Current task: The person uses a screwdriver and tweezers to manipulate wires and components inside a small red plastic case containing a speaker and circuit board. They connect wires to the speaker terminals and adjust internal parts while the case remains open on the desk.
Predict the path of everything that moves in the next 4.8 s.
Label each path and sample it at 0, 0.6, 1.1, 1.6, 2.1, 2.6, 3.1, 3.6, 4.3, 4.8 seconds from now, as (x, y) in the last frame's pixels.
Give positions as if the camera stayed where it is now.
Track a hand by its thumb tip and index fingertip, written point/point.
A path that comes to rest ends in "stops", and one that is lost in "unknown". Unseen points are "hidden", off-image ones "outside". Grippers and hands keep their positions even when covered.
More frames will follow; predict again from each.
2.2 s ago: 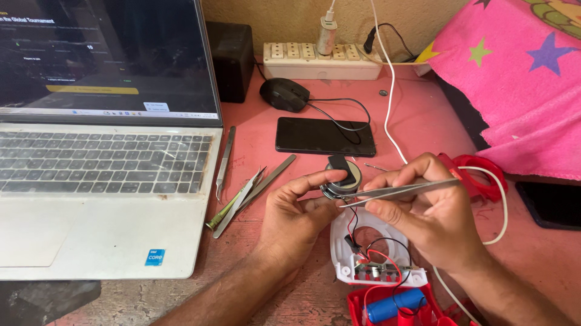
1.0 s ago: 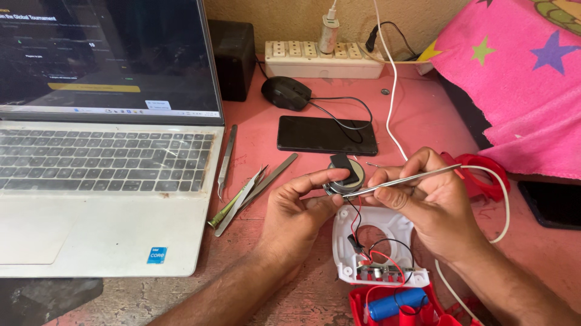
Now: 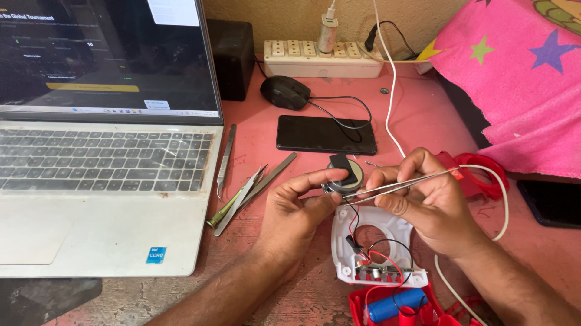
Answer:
small round black speaker driver: (344, 178) (343, 177) (343, 176) (348, 175) (347, 181) (358, 191) (344, 189) stops
flat steel tweezers: (402, 185) (437, 172) (388, 202) (381, 199) (379, 198) (421, 168) (386, 190) (404, 207) (413, 212) (403, 210)
left hand: (340, 200)/(345, 174) (341, 201)/(344, 176) (341, 200)/(344, 173) (348, 206)/(349, 178) (345, 202)/(343, 178) (323, 192)/(341, 163) (328, 207)/(355, 166) (327, 204)/(348, 158) (353, 213)/(345, 162) (348, 208)/(346, 162)
right hand: (385, 198)/(404, 183) (423, 182)/(422, 161) (354, 210)/(359, 192) (359, 207)/(368, 198) (362, 200)/(366, 182) (406, 175)/(406, 167) (380, 197)/(386, 185) (369, 210)/(377, 188) (369, 204)/(377, 192) (368, 205)/(372, 189)

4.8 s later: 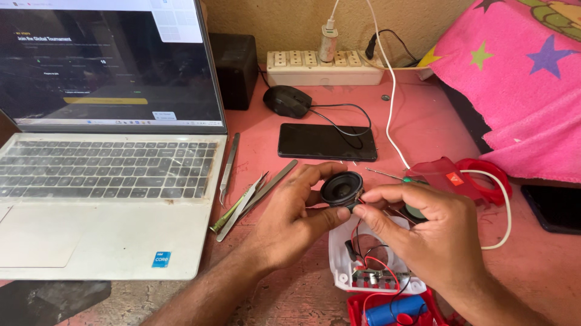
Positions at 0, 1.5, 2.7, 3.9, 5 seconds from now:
small round black speaker driver: (342, 190) (342, 195) (343, 201) (340, 204) (346, 210)
flat steel tweezers: (399, 214) hidden hidden (375, 199) (375, 199)
left hand: (346, 213)/(344, 168) (339, 223)/(354, 164) (353, 238)/(354, 175) (353, 235)/(339, 189) (353, 232)/(350, 203)
right hand: (365, 210)/(369, 194) (367, 213)/(368, 195) (371, 216)/(374, 200) (372, 213)/(372, 199) (371, 226)/(374, 214)

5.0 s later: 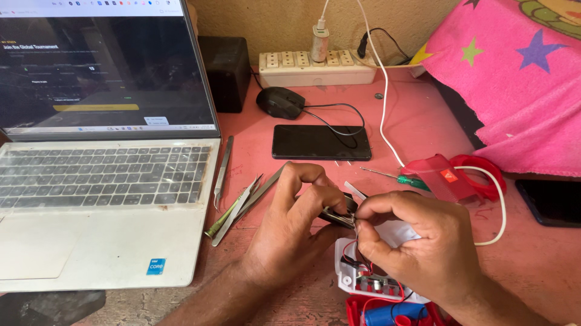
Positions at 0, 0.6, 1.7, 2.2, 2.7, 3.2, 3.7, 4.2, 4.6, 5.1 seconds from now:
small round black speaker driver: (338, 209) (334, 208) (344, 207) (347, 204) (343, 210) (349, 218) (346, 209) stops
flat steel tweezers: (365, 197) (365, 197) (365, 197) (365, 197) (365, 197) (392, 174) (394, 183) (395, 189) stops
white plastic housing with green circuit board: (378, 263) (378, 263) (378, 263) (378, 263) (378, 263) (375, 257) (374, 250) stops
left hand: (346, 231)/(341, 202) (350, 241)/(335, 196) (337, 234)/(345, 195) (338, 213)/(349, 192) (334, 211)/(346, 199) (342, 226)/(359, 208) (341, 215)/(354, 197) (337, 208)/(350, 191) (338, 210)/(350, 191) (340, 214)/(353, 192)
right hand: (363, 224)/(365, 212) (358, 218)/(361, 199) (357, 226)/(354, 197) (358, 222)/(364, 194) (396, 194)/(396, 184) (397, 177)/(401, 175) (382, 206)/(382, 184) (378, 206)/(385, 191) (377, 202)/(384, 188) (376, 201)/(384, 190)

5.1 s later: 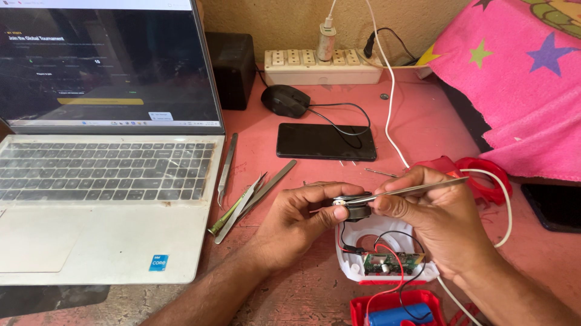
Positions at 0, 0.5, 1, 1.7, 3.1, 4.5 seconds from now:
small round black speaker driver: (355, 206) (357, 208) (357, 213) (360, 217) (359, 224) (363, 223)
flat steel tweezers: (409, 190) (408, 188) (419, 203) (422, 203) (420, 225) (388, 208)
left hand: (347, 214)/(360, 193) (346, 212)/(361, 187) (347, 228)/(363, 190) (342, 225)/(347, 186) (342, 223)/(344, 213) (344, 215)/(344, 208)
right hand: (383, 202)/(391, 192) (388, 198)/(393, 191) (384, 214)/(393, 205) (388, 219)/(405, 206) (381, 236)/(395, 226) (373, 234)/(346, 197)

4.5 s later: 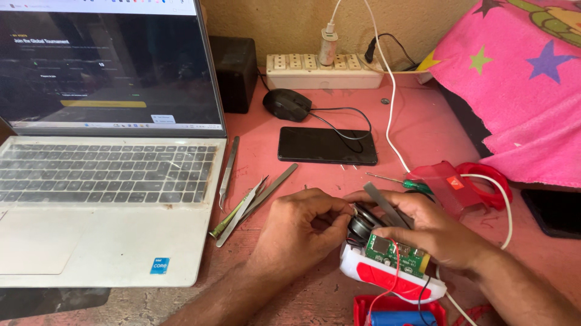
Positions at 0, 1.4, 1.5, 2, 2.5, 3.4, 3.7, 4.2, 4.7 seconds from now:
small round black speaker driver: (365, 225) (374, 222) (374, 220) (371, 211) (369, 227) (341, 211) (343, 210) (341, 211) (337, 210)
flat steel tweezers: (390, 211) (395, 205) (397, 204) (394, 202) (399, 211) (406, 216) (395, 220) (386, 213) (394, 223)
white plastic housing with green circuit board: (392, 260) (389, 271) stops
left hand: (346, 218)/(346, 210) (348, 219)/(348, 211) (349, 221)/(349, 211) (353, 222)/(349, 212) (361, 252)/(356, 177) (362, 234)/(352, 194) (358, 231)/(347, 189) (360, 230)/(344, 193) (356, 227)/(339, 196)
right hand: (375, 237)/(348, 200) (374, 247)/(362, 205) (374, 246)/(362, 203) (377, 233)/(360, 192) (388, 226)/(371, 225) (371, 228)/(368, 215) (366, 221)/(368, 209) (365, 220)/(364, 217) (376, 227)/(362, 208)

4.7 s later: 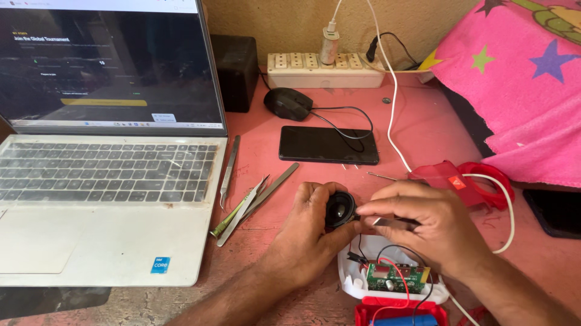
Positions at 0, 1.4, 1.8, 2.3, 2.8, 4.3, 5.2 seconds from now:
small round black speaker driver: (340, 210) (339, 213) (343, 215) (344, 217) (338, 207) (337, 210) (358, 213)
flat steel tweezers: (397, 224) (399, 217) (388, 223) (386, 224) (402, 209) (401, 234) (406, 235)
left hand: (358, 228)/(341, 196) (371, 250)/(330, 193) (369, 248)/(332, 193) (372, 253)/(335, 193) (372, 245)/(330, 185) (360, 235)/(326, 193) (354, 215)/(352, 189)
right hand: (378, 228)/(365, 209) (368, 223)/(364, 213) (367, 227)/(373, 210) (364, 230)/(372, 215) (375, 216)/(370, 226) (361, 234)/(362, 216) (385, 225)/(389, 212)

